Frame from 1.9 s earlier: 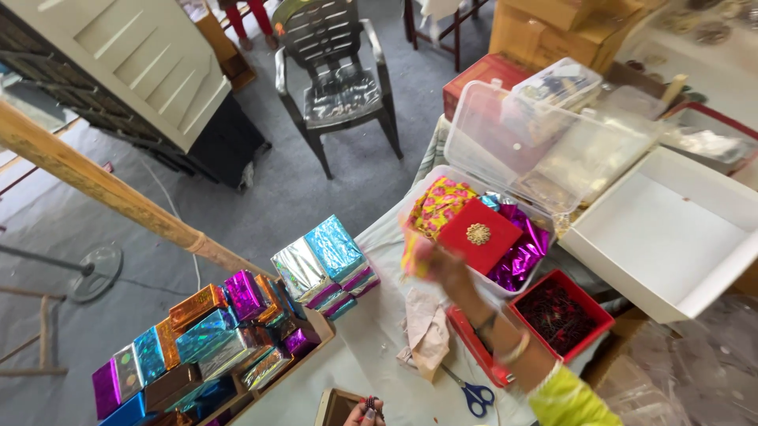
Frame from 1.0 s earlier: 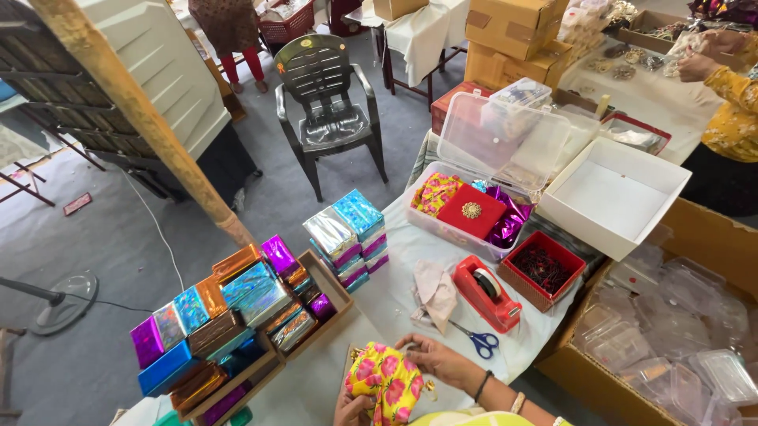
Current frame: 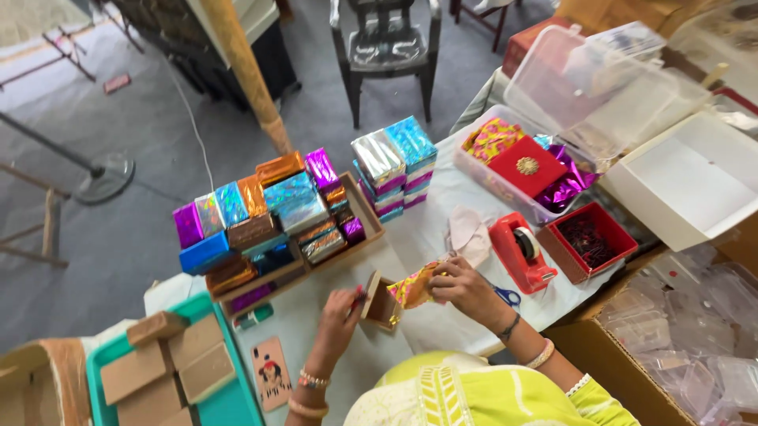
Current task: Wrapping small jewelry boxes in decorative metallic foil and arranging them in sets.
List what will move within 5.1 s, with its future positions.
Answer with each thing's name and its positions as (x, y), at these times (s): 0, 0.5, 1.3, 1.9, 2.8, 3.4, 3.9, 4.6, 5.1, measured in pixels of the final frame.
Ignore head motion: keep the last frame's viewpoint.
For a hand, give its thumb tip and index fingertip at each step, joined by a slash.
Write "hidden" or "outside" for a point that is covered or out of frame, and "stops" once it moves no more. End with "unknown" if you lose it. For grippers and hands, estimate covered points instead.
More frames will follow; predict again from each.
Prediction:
yellow floral drawstring pouch: (415, 286) (411, 297) (419, 296) (409, 288) (405, 280) (383, 314) (383, 289) (386, 306) (380, 310)
small brown hinged jewelry box: (381, 303) (381, 303) (381, 303) (381, 303) (381, 303) (381, 303) (381, 303) (364, 300) (365, 303)
small dark red jewelry piece: (358, 296) (412, 276) hidden hidden hidden hidden hidden hidden hidden
left hand: (361, 306)/(362, 296) (408, 288)/(412, 280) (411, 301)/(407, 294) (401, 302)/(395, 295) (366, 293)/(361, 282) (381, 286)/(380, 280) (381, 299)/(372, 286) (385, 320)/(383, 312) (380, 323)/(372, 305)
right hand: (436, 299)/(435, 296) (430, 300)/(428, 298) (422, 302)/(428, 304) (425, 283)/(423, 273) (457, 254)/(444, 249) (391, 313)/(380, 290) (388, 288)/(381, 274) (383, 301)/(376, 298) (378, 293)/(373, 287)

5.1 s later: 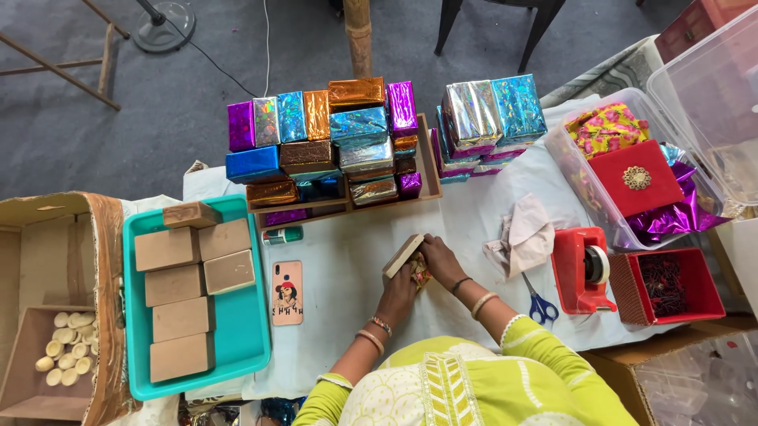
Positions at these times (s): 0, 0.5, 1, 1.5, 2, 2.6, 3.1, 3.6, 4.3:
small brown hinged jewelry box: (405, 259) (403, 256) (408, 256) (409, 258) (407, 258) (407, 258) (408, 257) (407, 254) (417, 248)
left hand: (413, 284)/(411, 264) (418, 269)/(409, 248) (413, 278)/(420, 263) (412, 289)/(416, 276) (418, 299)/(414, 276) (419, 297)/(412, 278) (419, 293)/(411, 277) (414, 288)/(409, 272) (401, 283)/(403, 259)
right hand: (422, 255)/(418, 247) (424, 257)/(423, 249) (420, 267)/(411, 257) (429, 265)/(422, 245) (418, 268)/(412, 261) (424, 267)/(416, 258) (425, 259)/(419, 248) (419, 266)/(413, 257) (415, 273)/(414, 250)

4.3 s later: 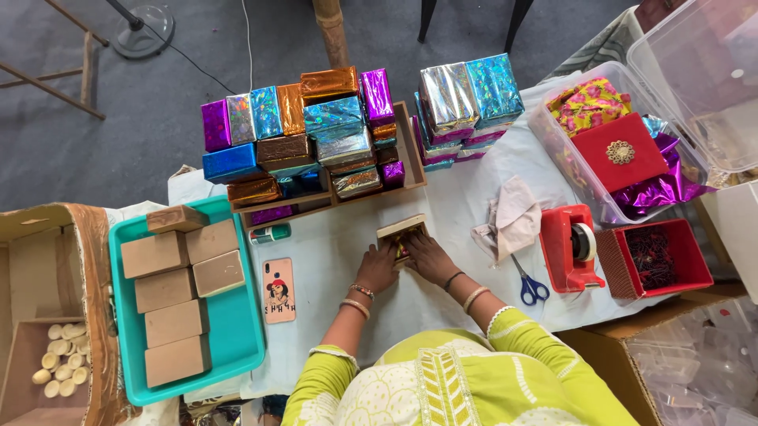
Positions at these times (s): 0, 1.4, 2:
left hand: (393, 273)/(394, 248) (403, 262)/(412, 241) (396, 259)/(414, 240)
right hand: (406, 262)/(404, 239) (428, 243)/(434, 234) (457, 298)/(452, 267)

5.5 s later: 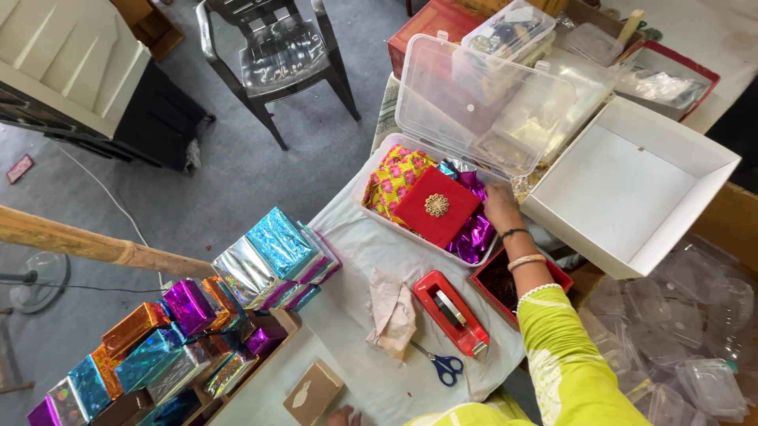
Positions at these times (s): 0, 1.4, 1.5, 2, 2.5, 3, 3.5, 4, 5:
purple and silver foil sheet: hidden hidden hidden (472, 188) (497, 201) (494, 266) (441, 338) (372, 421) (328, 424)
purple and silver foil sheet: hidden hidden hidden (472, 187) (496, 201) (494, 266) (446, 327) (377, 413) (332, 418)
left hand: (366, 409)/(355, 401) (389, 386)/(389, 375) (399, 361)/(399, 350) (477, 238)/(466, 213) (467, 238)/(462, 239) (451, 307)/(452, 299) (390, 369)/(381, 359) (325, 398)/(324, 403) (304, 411)/(303, 416)
right hand: (485, 197)/(486, 190) (486, 189)/(489, 177) (483, 191)/(488, 179) (473, 205)/(479, 192) (508, 213)/(499, 209) (536, 224)/(514, 220) (484, 236)/(474, 230) (408, 354)/(377, 355) (323, 420)/(330, 414)

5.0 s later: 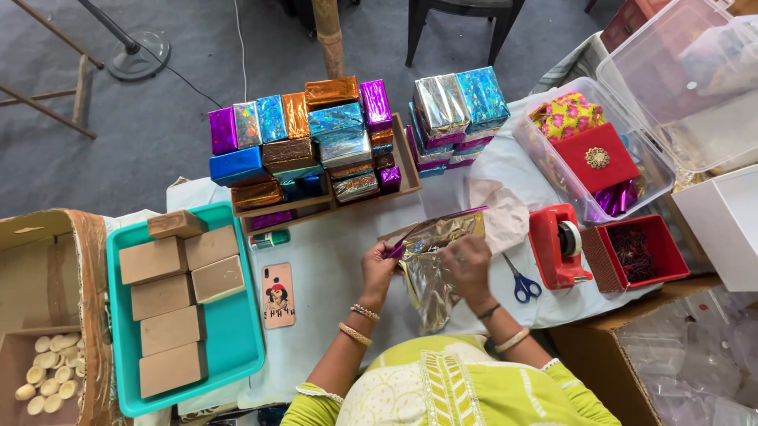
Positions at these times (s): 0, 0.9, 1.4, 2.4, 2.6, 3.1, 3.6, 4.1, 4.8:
purple and silver foil sheet: (436, 260) (436, 273) (451, 262) (397, 233) (364, 252) (345, 294) (379, 301) (407, 313) (410, 314)
purple and silver foil sheet: (436, 260) (436, 272) (451, 262) (493, 232) (497, 260) (533, 296) (517, 275) (482, 256) (470, 275)
left hand: (401, 249)/(400, 251) (418, 249)/(414, 241) (416, 254)/(413, 256) (361, 249)/(355, 244) (344, 250)/(339, 245) (306, 248)/(313, 247) (497, 323)/(487, 282) (439, 257)/(446, 253) (418, 247)/(425, 242)
right hand: (443, 252)/(451, 250) (423, 256)/(423, 233) (423, 256)/(427, 248) (550, 247)/(552, 246) (573, 255)/(569, 243) (538, 224)/(538, 219) (518, 203)/(526, 201) (549, 223)/(542, 215) (503, 310)/(507, 288)

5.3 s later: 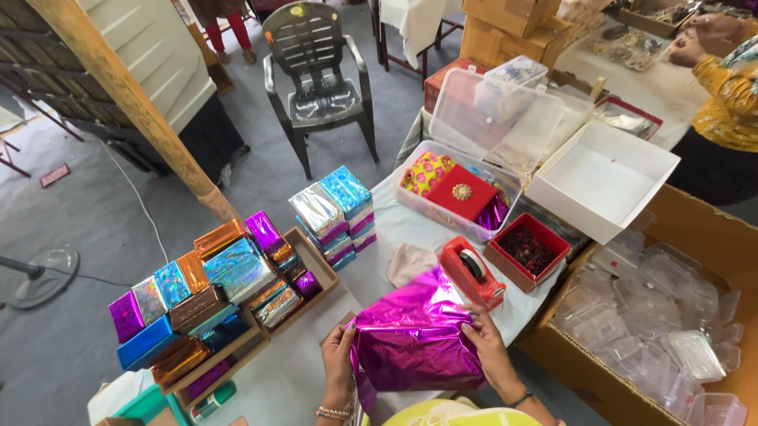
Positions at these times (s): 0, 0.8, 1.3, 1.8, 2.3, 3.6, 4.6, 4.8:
purple and silver foil sheet: (364, 391) (336, 377) (386, 333) (400, 247) (413, 240) (428, 247) (380, 352) (374, 369)
purple and silver foil sheet: (417, 335) (455, 349) (467, 297) (546, 160) (506, 180) (493, 179) stops
left hand: (351, 327)/(355, 332) (394, 334)/(391, 331) (410, 278)/(406, 278) (465, 218)/(454, 206) (474, 227)/(458, 192) (455, 204)/(441, 209) (327, 330)/(328, 327) (320, 352)/(317, 348)
right hand: (462, 328)/(464, 304) (497, 323)/(504, 317) (514, 268)/(510, 265) (548, 170)/(550, 165) (490, 199)/(495, 190) (447, 263)/(451, 239) (405, 321)/(395, 306) (409, 324)/(408, 320)

